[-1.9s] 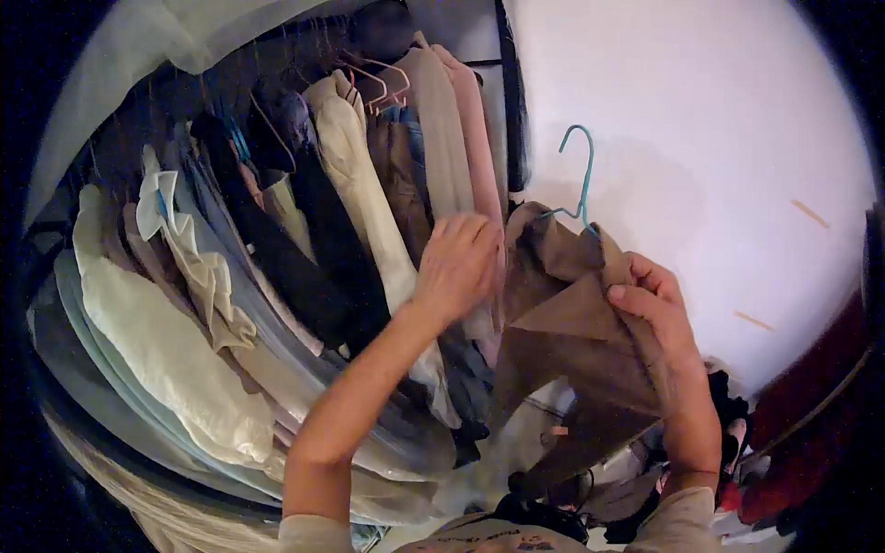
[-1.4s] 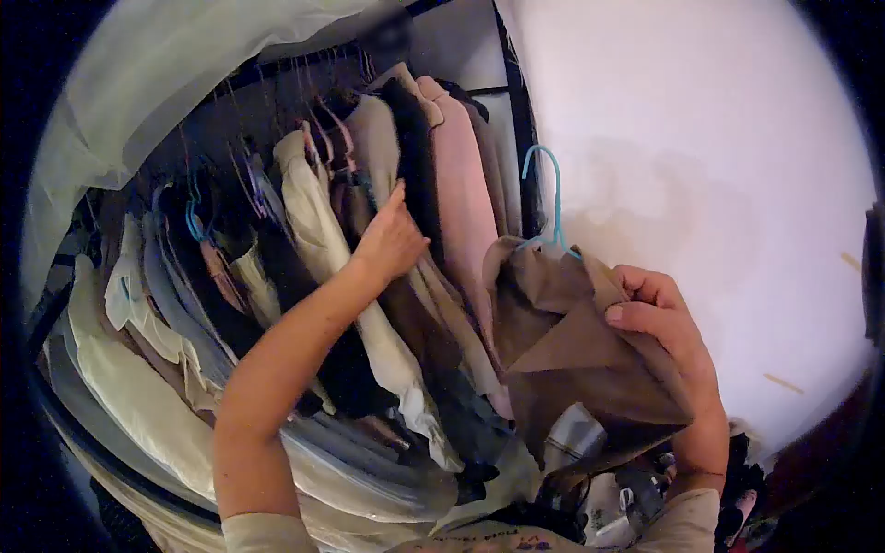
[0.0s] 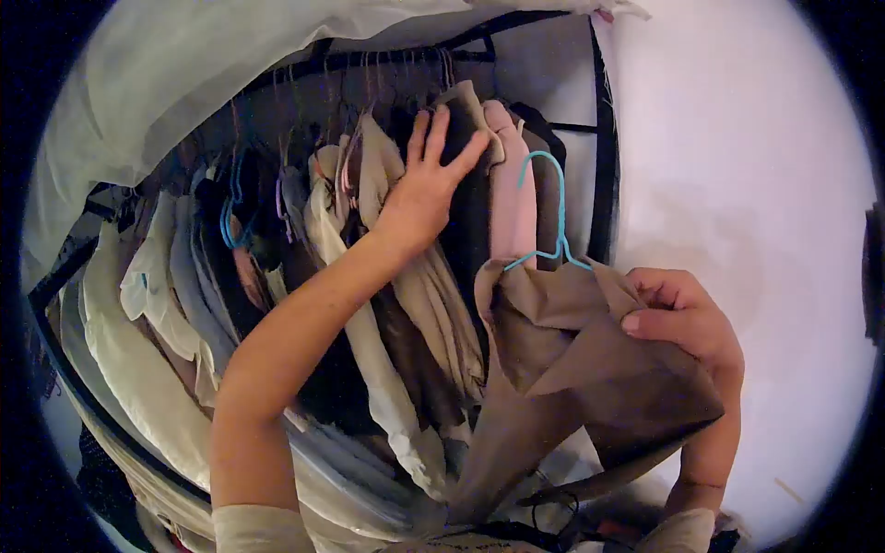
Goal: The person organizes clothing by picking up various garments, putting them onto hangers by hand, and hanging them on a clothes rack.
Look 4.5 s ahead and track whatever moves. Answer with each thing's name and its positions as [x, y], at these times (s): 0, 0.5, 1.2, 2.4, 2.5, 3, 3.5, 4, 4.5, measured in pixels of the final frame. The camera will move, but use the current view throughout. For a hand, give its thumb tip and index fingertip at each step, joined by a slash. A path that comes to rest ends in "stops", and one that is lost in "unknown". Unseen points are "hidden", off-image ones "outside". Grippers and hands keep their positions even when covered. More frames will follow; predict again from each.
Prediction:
brown trousers on teal hanger: [581, 366] [553, 296] [548, 275] [559, 262] [557, 266] [548, 279] [565, 356] [649, 400] [598, 364]
cream top on pink hanger: hidden hidden hidden hidden hidden [449, 240] [466, 372] [520, 336] [463, 485]
taupe long-sleeved top on hanger: [415, 276] [410, 293] [401, 288] [402, 249] stops
left hand: [434, 183]/[477, 138] [408, 197]/[422, 173] [389, 205]/[395, 189] [439, 115]/[432, 109] [434, 116]/[428, 110] [439, 149]/[434, 147] [461, 289]/[462, 284] [488, 492]/[495, 460] outside
right hand: [632, 325]/[609, 304] [565, 228]/[558, 221] [580, 182]/[577, 173] [592, 184]/[581, 174] [585, 188]/[574, 178] [570, 209]/[574, 200] [599, 301]/[596, 280] [702, 363]/[707, 330] [619, 306]/[603, 284]

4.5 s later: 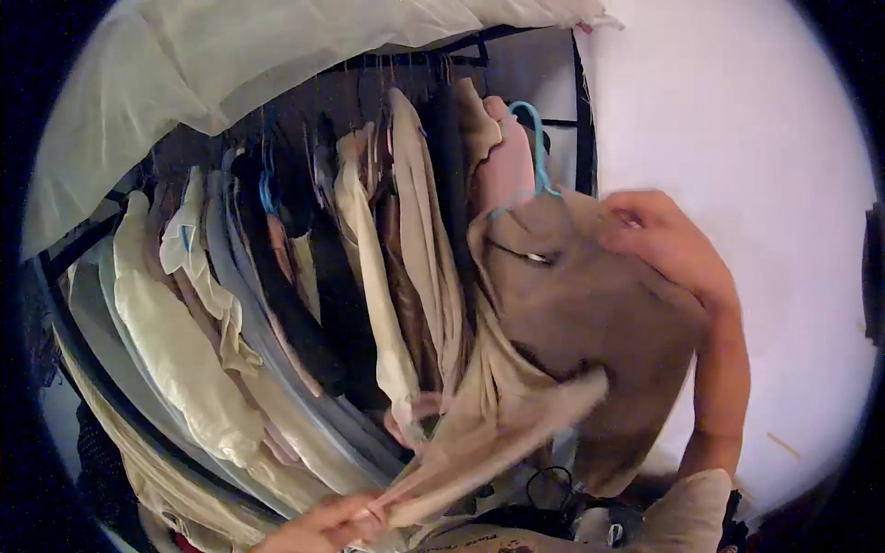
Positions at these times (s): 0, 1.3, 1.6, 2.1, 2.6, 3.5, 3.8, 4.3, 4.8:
brown trousers on teal hanger: [595, 304] [517, 185] [498, 171] [492, 199] [566, 179] stops
cream top on pink hanger: [484, 429] [467, 262] [458, 259] [475, 307] [464, 397] [460, 356] [470, 343] [569, 259] [537, 234]
taupe long-sleeved top on hanger: [429, 242] [429, 242] [429, 242] [447, 191] [479, 198] [474, 181] [493, 182] [542, 156] [542, 156]
left hand: [373, 527]/[382, 518] [419, 232]/[416, 222] [421, 265]/[409, 245] [491, 351]/[472, 325] [407, 490]/[399, 478] [411, 452]/[398, 439] [398, 455]/[381, 447] [554, 235]/[539, 217] [492, 128]/[491, 139]
right hand: [609, 241]/[595, 230] [481, 101]/[480, 98] [444, 67]/[439, 67] [455, 81]/[458, 79] [497, 153]/[483, 119] [431, 103]/[420, 85] [477, 114]/[461, 97] [460, 161]/[449, 140] [499, 251]/[482, 238]

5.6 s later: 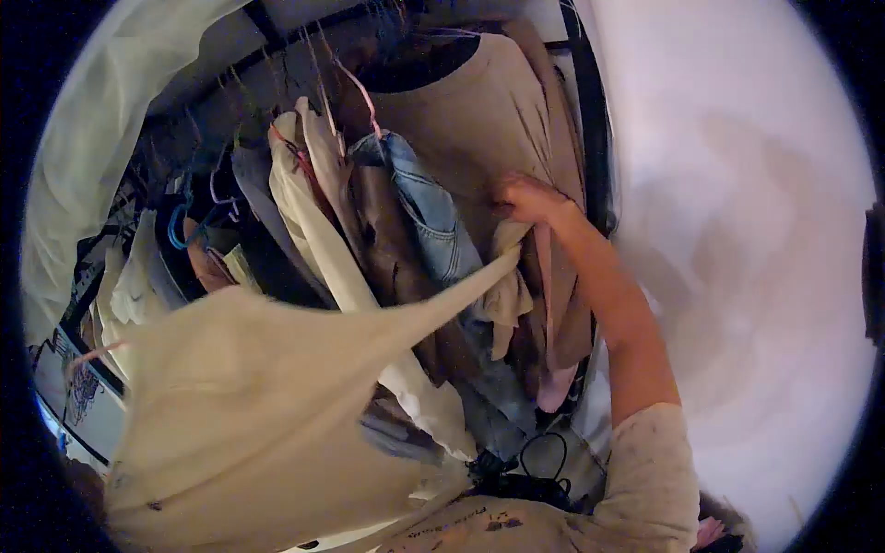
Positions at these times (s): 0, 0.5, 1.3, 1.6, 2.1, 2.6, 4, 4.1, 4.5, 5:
cream top on pink hanger: [263, 429] [321, 425] [351, 320] [426, 256] [445, 209] [430, 212] [441, 315] stops
taupe long-sleeved top on hanger: [477, 145] [441, 147] [454, 159] [459, 151] [476, 143] [488, 150] [467, 257] [467, 257] [467, 257] hidden
left hand: [147, 291]/[157, 292] [167, 363]/[182, 349] [279, 200]/[264, 219] [370, 65]/[363, 77] [359, 35]/[360, 45] [356, 40]/[360, 49] [417, 412]/[424, 401] [406, 402]/[412, 395] [408, 481]/[411, 480] [425, 534]/[431, 535]
right hand: [499, 213]/[498, 202] [411, 268]/[403, 250] [396, 267]/[389, 256] [405, 247]/[402, 234] [412, 207]/[413, 196] [456, 230]/[458, 221] [510, 517]/[511, 509] [484, 533]/[487, 527] outside outside

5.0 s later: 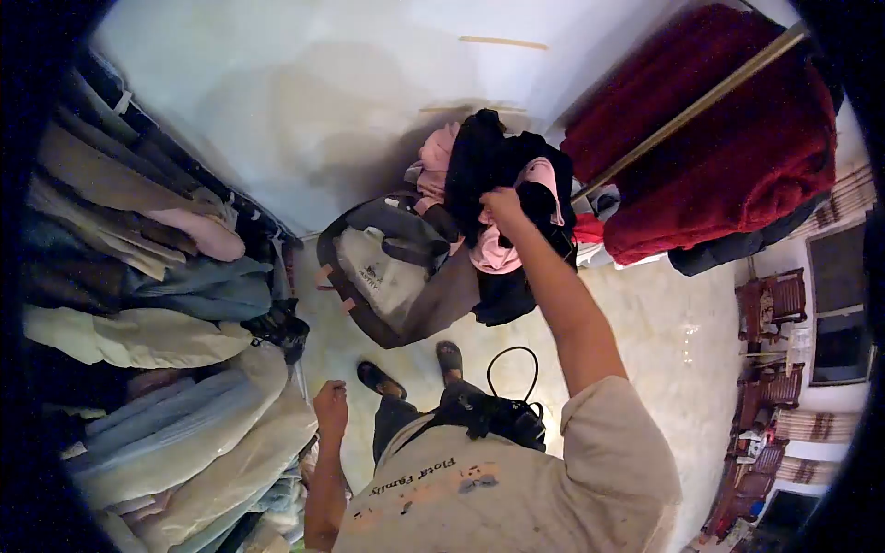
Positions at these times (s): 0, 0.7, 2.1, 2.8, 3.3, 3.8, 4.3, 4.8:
black trousers: [491, 163] [510, 166] [137, 205] outside outside outside outside outside
pink garment: [495, 246] [513, 238] [504, 223] [597, 253] stops
left hand: [339, 391]/[342, 385] [495, 203]/[468, 180] unknown
right hand: [477, 195]/[485, 196] [552, 233]/[556, 227] [570, 188]/[571, 178] [395, 432]/[342, 374] outside outside outside [446, 509]/[425, 497]

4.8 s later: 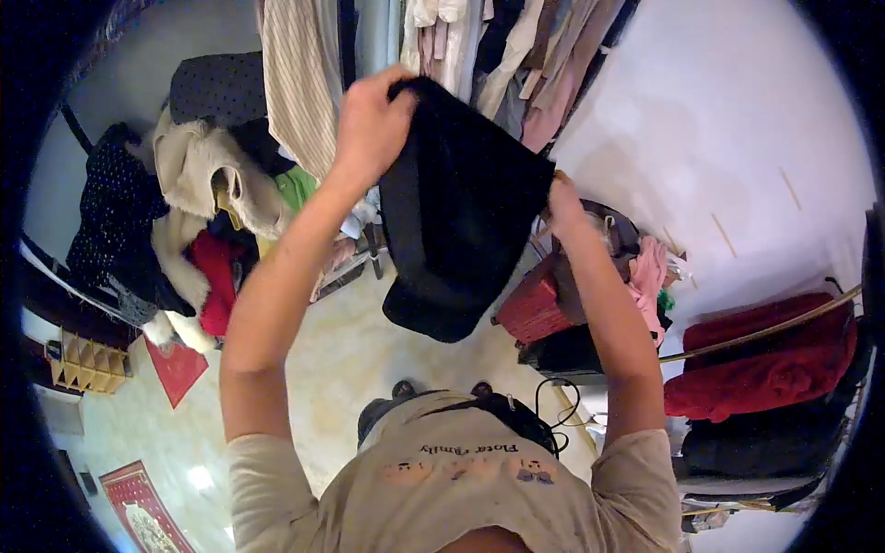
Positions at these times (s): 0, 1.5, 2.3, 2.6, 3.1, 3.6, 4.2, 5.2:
black trousers: [456, 207] [486, 264] [271, 214] [276, 211] [277, 194] [275, 187] [290, 208] [194, 243]
left hand: [411, 97]/[413, 81] [323, 221]/[331, 202] [178, 211]/[172, 210] [171, 209]/[175, 196] outside outside unknown
right hand: [537, 169]/[531, 168] [578, 169]/[571, 157] [392, 96]/[388, 82] [363, 97]/[352, 92] [297, 129]/[289, 125] [315, 121]/[311, 124] [315, 159]/[311, 154] [214, 188]/[202, 180]

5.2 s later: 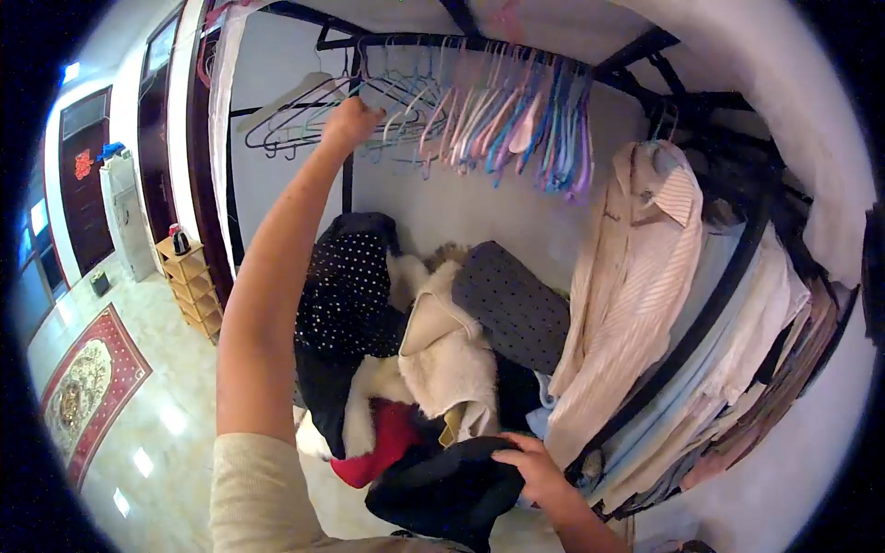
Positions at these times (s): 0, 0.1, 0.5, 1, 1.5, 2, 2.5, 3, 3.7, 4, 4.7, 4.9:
black trousers: [442, 494] [432, 483] [417, 472] [457, 474] [484, 478] [480, 520] [523, 509] [546, 496] [552, 503] [550, 497] [553, 517] [544, 527]
teal hanger: [394, 118] [396, 116] [392, 100] [242, 277] [438, 494] [460, 456] [473, 442] [561, 412] [565, 419] [628, 355] [614, 418] [616, 426]
left hand: [375, 111]/[361, 114] [388, 117]/[375, 128] [365, 87]/[365, 87] [187, 311]/[190, 283] [345, 540]/[352, 530] [362, 461]/[362, 451] [464, 457]/[475, 467] [454, 446]/[462, 444] [505, 497]/[494, 496] [473, 408]/[454, 385] [495, 418]/[491, 409] [516, 444]/[508, 438]
right hand: [497, 464]/[491, 448] [478, 449]/[471, 433] [470, 446]/[466, 432] [502, 428]/[497, 423] [525, 417]/[525, 406] [532, 450]/[528, 437] [554, 443]/[550, 430] [631, 422]/[627, 411] [630, 435]/[630, 424] [678, 404]/[682, 389] [667, 441]/[669, 429] [670, 443]/[671, 430]

